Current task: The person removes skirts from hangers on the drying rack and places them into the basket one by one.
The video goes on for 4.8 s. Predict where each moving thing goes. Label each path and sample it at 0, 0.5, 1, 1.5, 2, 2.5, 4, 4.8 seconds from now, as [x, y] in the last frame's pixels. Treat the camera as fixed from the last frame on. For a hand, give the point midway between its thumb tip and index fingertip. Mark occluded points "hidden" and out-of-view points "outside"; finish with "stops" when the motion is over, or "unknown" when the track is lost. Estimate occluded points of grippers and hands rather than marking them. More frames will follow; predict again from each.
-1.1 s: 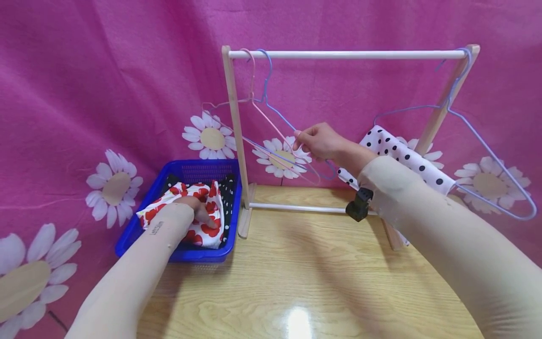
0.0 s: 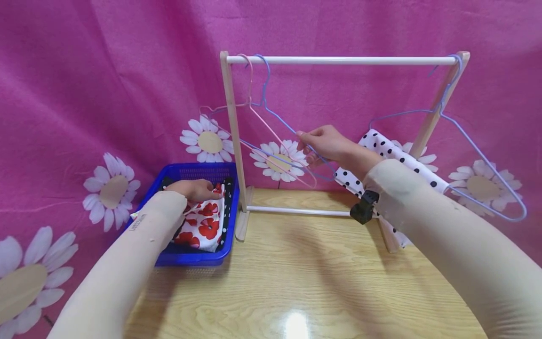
left hand: [222, 192] [226, 191] [231, 190] [237, 188] [244, 190] [254, 193] [287, 214] [308, 226]
right hand: [300, 144] [302, 143] [312, 139] [321, 141] [327, 148] [339, 152] [371, 170] [434, 143]

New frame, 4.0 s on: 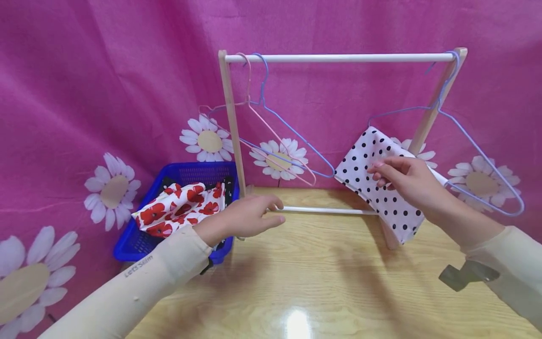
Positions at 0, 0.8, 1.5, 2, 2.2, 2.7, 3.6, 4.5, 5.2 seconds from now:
white skirt with black polka dots: [388, 190] [388, 190] [388, 190] [388, 190] [388, 190] [388, 175] [383, 171] [377, 170] [372, 169]
blue wire hanger: [446, 153] [446, 153] [446, 153] [446, 155] [444, 154] [440, 153] [431, 152] [422, 152] [415, 151]
left hand: [287, 212] [308, 224] [328, 230] [336, 234] [338, 234] [339, 230] [338, 214] [335, 211] [335, 208]
right hand: [370, 167] [432, 140] [470, 139] [462, 149] [458, 149] [454, 156] [444, 159] [438, 160] [430, 159]

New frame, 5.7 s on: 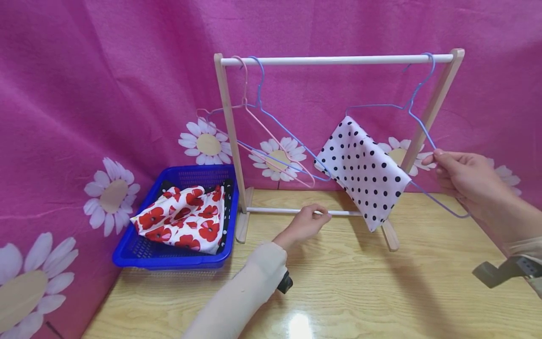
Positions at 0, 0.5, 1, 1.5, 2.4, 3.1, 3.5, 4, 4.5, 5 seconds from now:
white skirt with black polka dots: [362, 171] [356, 171] [347, 171] [338, 171] [327, 171] [319, 172] [315, 175] [309, 175] [306, 180] [307, 181]
blue wire hanger: [409, 151] [399, 150] [389, 150] [378, 149] [360, 148] [358, 147] [355, 146] [351, 144] [350, 142] [349, 140]
left hand: [331, 213] [331, 210] [325, 207] [325, 205] [324, 205] [314, 200] [310, 199] [298, 193] [282, 182] [280, 184]
right hand: [425, 159] [415, 159] [407, 158] [397, 157] [379, 159] [376, 159] [376, 158] [376, 158] [377, 156] [379, 150]

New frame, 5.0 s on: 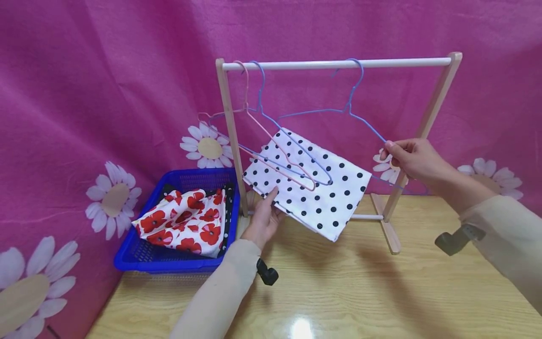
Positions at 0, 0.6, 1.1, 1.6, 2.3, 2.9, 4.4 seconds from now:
white skirt with black polka dots: [308, 184] [308, 186] [313, 192] [311, 197] [312, 202] [320, 208] [318, 214]
left hand: [282, 187] [287, 189] [292, 199] [293, 207] [294, 218] [302, 224] [295, 233]

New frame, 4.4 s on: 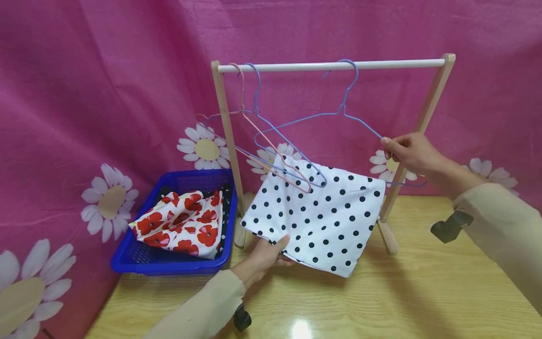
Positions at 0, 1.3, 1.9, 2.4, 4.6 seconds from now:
left hand: [292, 234] [292, 240] [298, 248] [294, 248] [279, 252]

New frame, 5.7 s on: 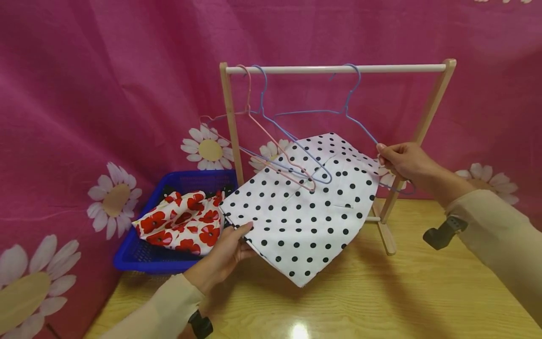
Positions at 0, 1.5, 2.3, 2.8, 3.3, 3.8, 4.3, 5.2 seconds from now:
white skirt with black polka dots: [303, 207] [288, 202] [282, 202] [279, 202] [276, 203] [274, 203] [264, 239] [253, 248]
left hand: [258, 220] [239, 200] [229, 196] [226, 196] [222, 197] [219, 198] [220, 207] [227, 218]

